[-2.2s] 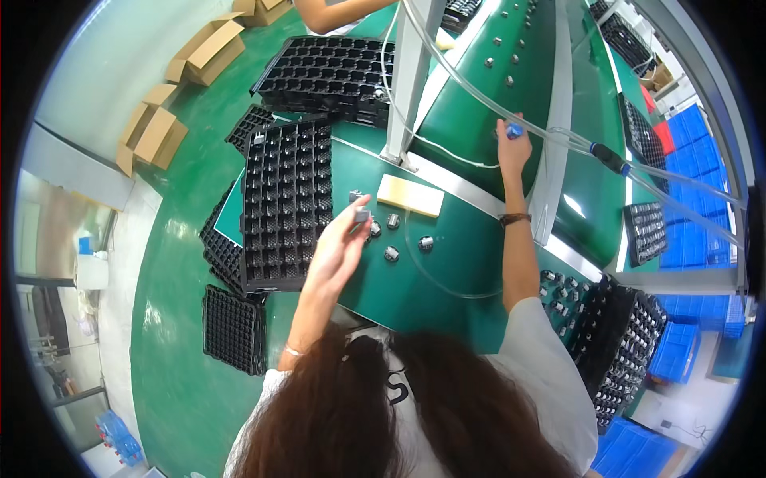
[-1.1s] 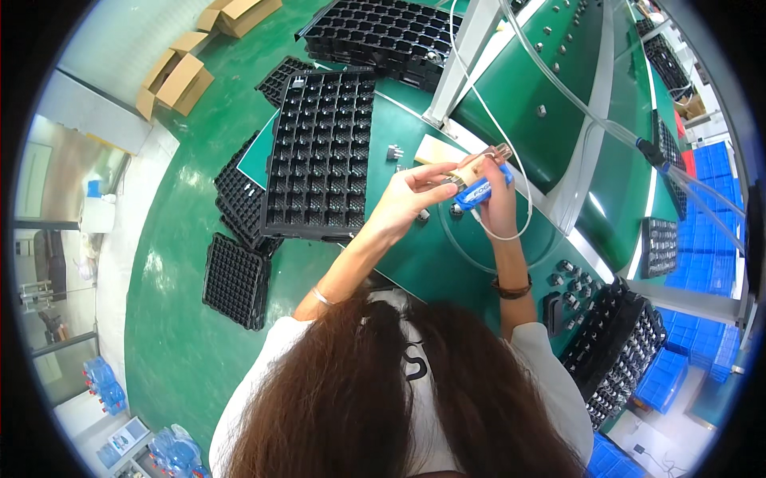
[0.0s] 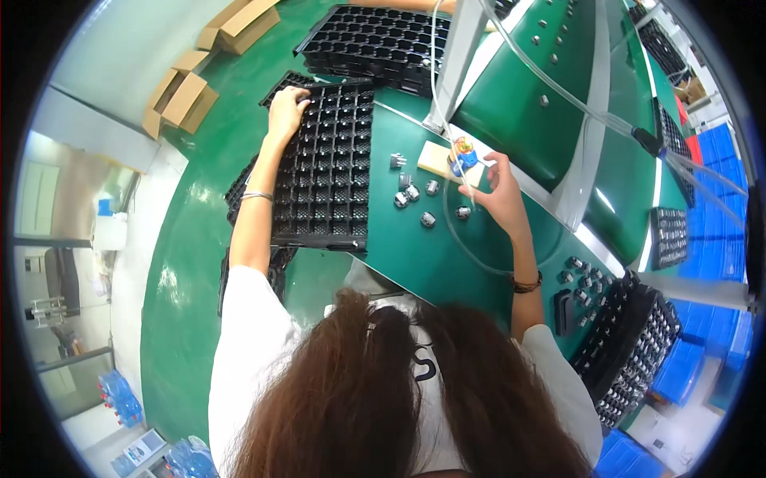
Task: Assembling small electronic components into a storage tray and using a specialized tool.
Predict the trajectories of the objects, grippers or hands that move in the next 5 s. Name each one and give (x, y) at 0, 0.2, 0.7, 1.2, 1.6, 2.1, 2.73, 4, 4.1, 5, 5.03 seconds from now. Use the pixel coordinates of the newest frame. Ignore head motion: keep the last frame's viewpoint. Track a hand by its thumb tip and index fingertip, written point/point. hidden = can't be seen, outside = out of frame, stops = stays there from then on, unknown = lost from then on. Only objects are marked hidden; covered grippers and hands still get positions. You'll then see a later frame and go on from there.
blue and orange wired battery tester: (464, 157) (460, 152) (463, 158) (467, 156) (466, 158) (462, 156) (544, 118) (480, 159) (470, 156) stops
small grey and silver motor: hidden hidden (301, 95) (307, 92) (307, 86) (306, 78) (422, 174) hidden hidden hidden hidden
left hand: (307, 101)/(306, 92) (296, 91)/(299, 83) (301, 97)/(296, 92) (308, 94)/(301, 91) (309, 90)/(302, 91) (299, 70)/(300, 76) (406, 170)/(415, 165) (422, 164)/(425, 154) (411, 164)/(416, 155) (401, 184)/(401, 173) (402, 185)/(402, 174)
right hand: (462, 189)/(486, 163) (473, 189)/(494, 170) (472, 176)/(487, 164) (449, 175)/(472, 148) (456, 174)/(473, 154) (447, 177)/(467, 151) (532, 109)/(540, 111) (467, 150)/(468, 152) (454, 154)/(462, 151) (446, 170)/(465, 144) (447, 167)/(464, 144)

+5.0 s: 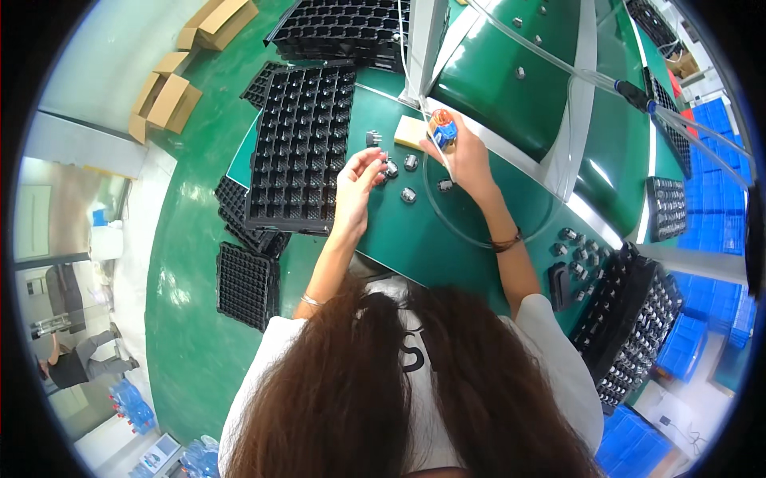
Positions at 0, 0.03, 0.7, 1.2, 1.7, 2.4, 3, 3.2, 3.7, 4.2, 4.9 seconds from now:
blue and orange wired battery tester: (444, 129) (444, 129) (443, 128) (452, 120) (533, 84) (523, 104) (452, 126) (447, 125) (428, 133) (412, 122) (395, 131)
small grey and silver motor: hidden hidden hidden hidden hidden (527, 48) (527, 48) (540, 44) (531, 39) (511, 29) (580, 270)
right hand: (424, 144)/(442, 116) (425, 141)/(442, 117) (427, 138)/(443, 127) (431, 123)/(443, 117) (519, 79)/(530, 78) (537, 105)/(510, 94) (470, 109)/(457, 113) (535, 43)/(544, 47) (509, 14)/(517, 5) (514, 54)/(512, 15) (564, 272)/(573, 271)

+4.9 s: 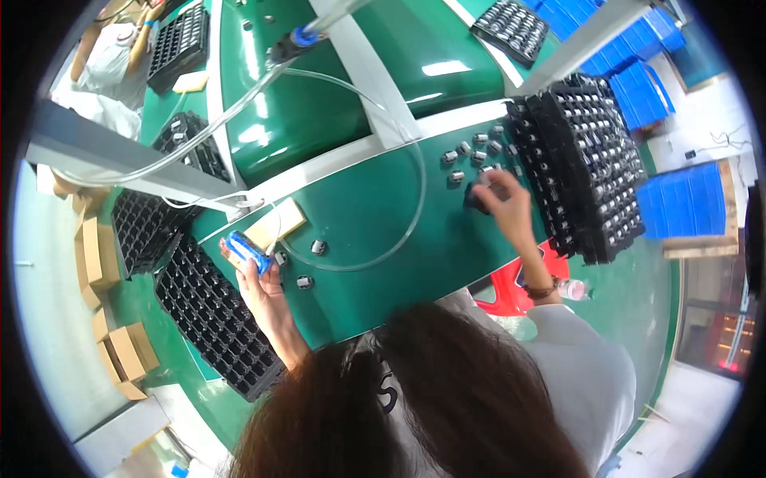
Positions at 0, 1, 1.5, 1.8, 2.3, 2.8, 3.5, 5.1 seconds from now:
blue and orange wired battery tester: (248, 253) (259, 252) (263, 252) (270, 244) (289, 240) (341, 213) stops
empty black plastic tray: (219, 317) (219, 317) (219, 317) (219, 317) (219, 317) (226, 308) (252, 418) hidden
small grey and silver motor: (485, 179) (490, 121) hidden hidden hidden hidden hidden hidden
left hand: (246, 262)/(239, 248) (256, 263)/(252, 251) (262, 262)/(257, 253) (280, 249)/(270, 240) (311, 248)/(286, 238) (227, 369)/(217, 384) (282, 434)/(286, 435) (557, 194)/(533, 185)
right hand: (478, 190)/(485, 179) (482, 131)/(479, 121) (485, 149)/(482, 136) (464, 150)/(462, 142) (323, 204)/(318, 198) (358, 181)/(360, 161) (386, 157)/(390, 144) (624, 190)/(611, 195)

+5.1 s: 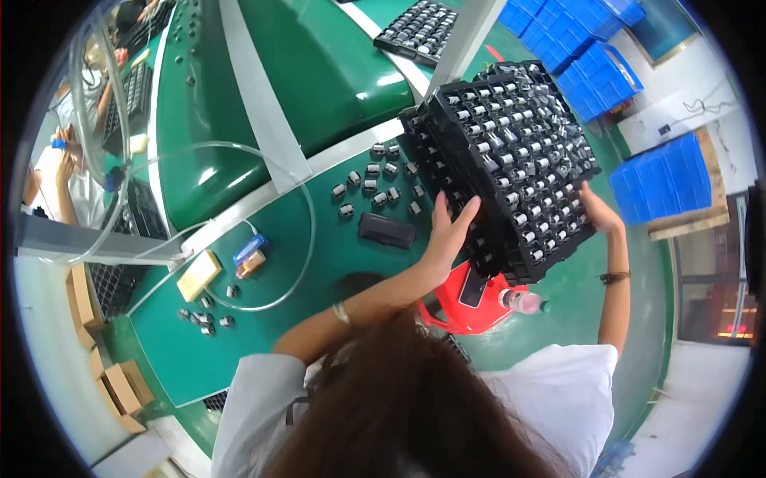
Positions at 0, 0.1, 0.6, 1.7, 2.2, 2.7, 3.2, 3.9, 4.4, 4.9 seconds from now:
black tray stack filled with components: (512, 173) (514, 172) (508, 169) (494, 169) (508, 165) (506, 163) (513, 156) (343, 283) (187, 377) (165, 361)
left hand: (464, 206)/(447, 198) (484, 185)/(442, 183) (497, 190)/(437, 188) (500, 188)/(453, 184) (510, 181)/(450, 175) (518, 189)/(452, 174) (522, 187)/(455, 167) (381, 331)/(312, 301) (190, 409)/(188, 391) (159, 383)/(162, 379)
right hand: (571, 183)/(560, 191) (576, 180)/(558, 189) (573, 187)/(556, 193) (572, 201)/(553, 200) (574, 201)/(555, 199) (585, 201)/(565, 196) (588, 208)/(573, 198) (483, 244)/(440, 222) (207, 344)/(195, 315) (182, 354)/(172, 322)

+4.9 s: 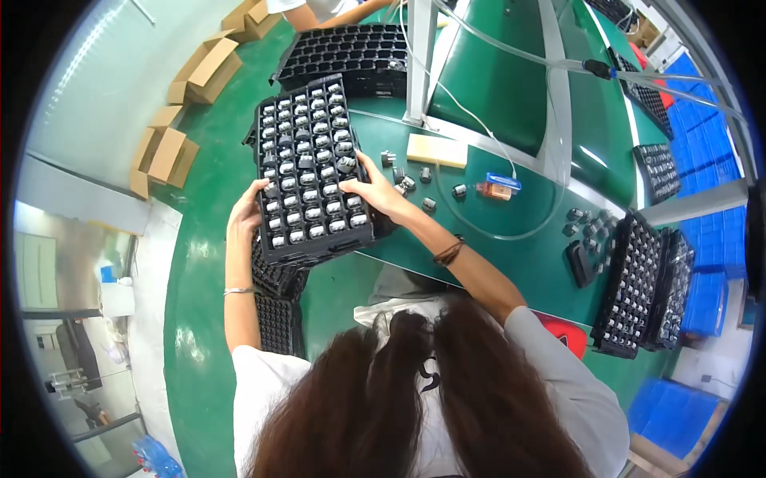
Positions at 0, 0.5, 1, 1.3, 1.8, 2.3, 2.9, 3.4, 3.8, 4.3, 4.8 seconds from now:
black tray stack filled with components: (311, 170) (319, 148) stops
handful of small grey and silver motors: (402, 180) (402, 180) (402, 180) (405, 184) (412, 189) (415, 193) (419, 198) (455, 225) (466, 218) (523, 223) (660, 268)
left hand: (269, 178)/(274, 178) (257, 163)/(253, 159) (390, 183)/(400, 158) (394, 187)/(405, 171) (420, 182)/(402, 196) (406, 201)/(410, 167) (408, 194)/(411, 189) (439, 225)/(436, 226) (452, 219)/(449, 224) (506, 216)/(505, 220) (655, 255)/(649, 275)
right hand: (344, 182)/(355, 152) (461, 195)/(455, 180) (442, 193)/(440, 192) (423, 207)/(426, 196) (453, 179)/(448, 181) (425, 185)/(428, 171) (666, 297)/(662, 292) (691, 256)/(693, 257) (697, 263)/(695, 265) (702, 283)/(705, 278) (655, 284)/(661, 266)

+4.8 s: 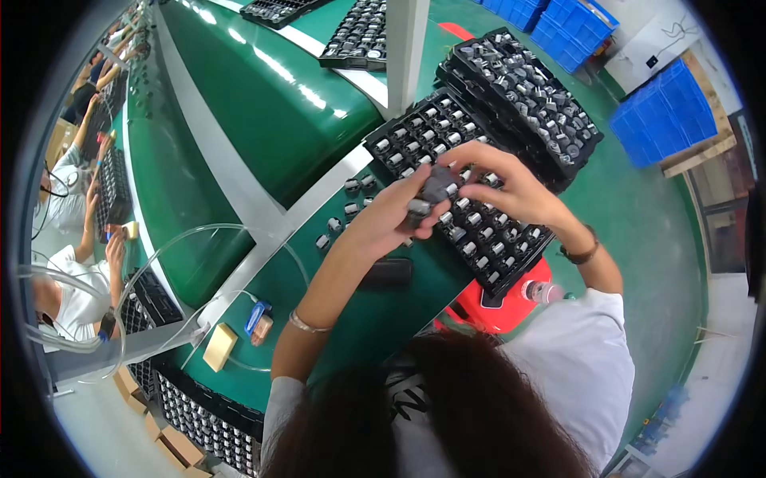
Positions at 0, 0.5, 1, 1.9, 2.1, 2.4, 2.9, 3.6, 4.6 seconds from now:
handful of small grey and silver motors: (431, 194) (427, 186) (423, 178) (479, 212) (486, 203) (466, 185) (491, 150) (509, 48) hidden
left hand: (422, 166)/(447, 189) (417, 152)/(447, 160) (407, 150)/(427, 155) (491, 193)/(508, 190) (489, 197)/(508, 186) (467, 162)/(489, 169) (496, 120)/(504, 123) (516, 51)/(508, 36) unknown
right hand: (461, 195)/(441, 170) (524, 99)/(520, 82) (536, 55)/(539, 48) (515, 155)/(512, 139) (552, 82)/(558, 77) (540, 75)/(545, 71) (543, 111)/(548, 94) (588, 178)/(592, 162) outside

